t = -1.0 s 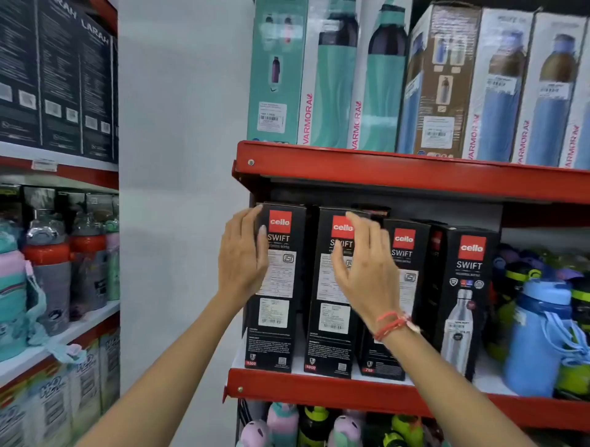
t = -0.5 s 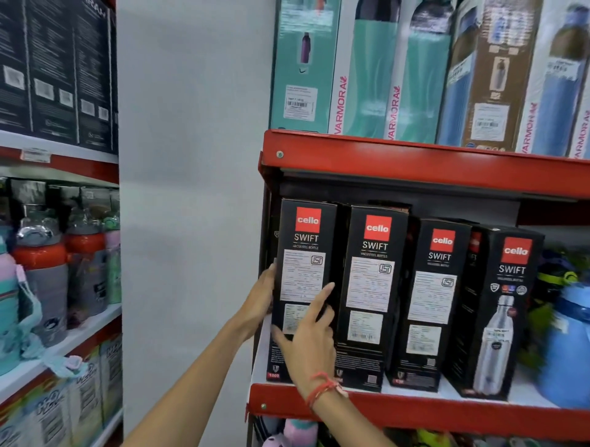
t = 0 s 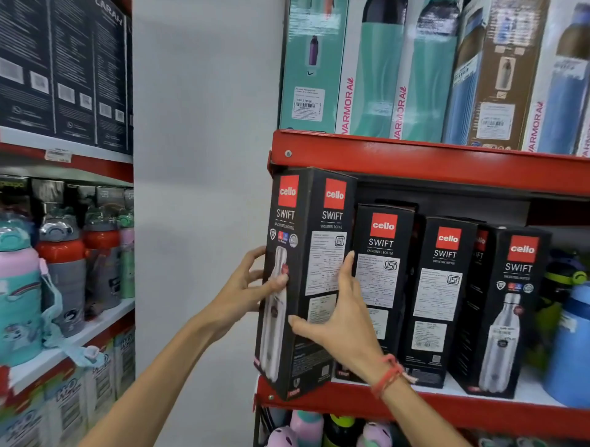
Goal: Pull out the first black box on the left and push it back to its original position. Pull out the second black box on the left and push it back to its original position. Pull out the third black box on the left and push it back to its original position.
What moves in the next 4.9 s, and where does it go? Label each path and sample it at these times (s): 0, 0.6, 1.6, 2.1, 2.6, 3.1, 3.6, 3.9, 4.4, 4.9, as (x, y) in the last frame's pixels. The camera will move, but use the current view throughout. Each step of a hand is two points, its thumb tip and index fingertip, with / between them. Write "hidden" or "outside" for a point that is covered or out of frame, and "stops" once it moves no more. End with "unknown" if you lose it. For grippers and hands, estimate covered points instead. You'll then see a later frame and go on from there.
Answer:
black Cello Swift bottle box: (376, 290) (376, 290) (387, 292) (400, 308) (377, 287) (368, 291) (369, 291) (377, 293) stops
black Cello Swift bottle box: (437, 301) (437, 301) (437, 301) (437, 301) (437, 301) (437, 301) (439, 301) (458, 287) (471, 305) (440, 292)
left hand: (287, 276)/(276, 247) (307, 287)/(279, 242) (316, 285)/(296, 261) (391, 320)/(374, 273) (392, 300)/(354, 255) (379, 299)/(346, 261) (379, 305)/(346, 267) (403, 294)/(377, 259) (475, 342)/(441, 276) (436, 320)/(412, 273)
right hand: (285, 318)/(353, 246) (311, 296)/(336, 238) (350, 305)/(408, 263) (409, 327)/(457, 252) (393, 294)/(409, 235) (381, 290)/(401, 246) (407, 308)/(473, 285) (441, 296)/(503, 258) (505, 324)/(509, 259) (454, 300)/(469, 256)

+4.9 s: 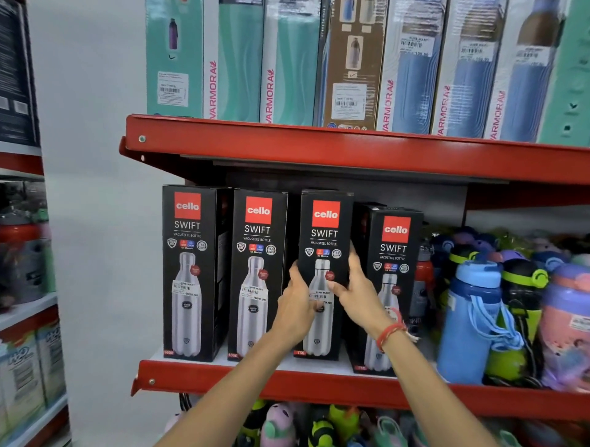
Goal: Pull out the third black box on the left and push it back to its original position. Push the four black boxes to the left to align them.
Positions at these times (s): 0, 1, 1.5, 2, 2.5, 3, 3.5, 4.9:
left hand: (316, 302)/(298, 256) (185, 278)/(186, 259) (107, 296)/(147, 273) (122, 306)/(150, 284) (214, 309)/(221, 291) (193, 321)/(220, 299) (269, 317)/(284, 303) (371, 322)/(354, 304)
right hand: (330, 282)/(348, 238) (219, 276)/(225, 252) (162, 304)/(200, 276) (187, 304)/(207, 279) (266, 307)/(284, 289) (265, 320)/(282, 297) (324, 317)/(332, 299) (409, 316)/(416, 297)

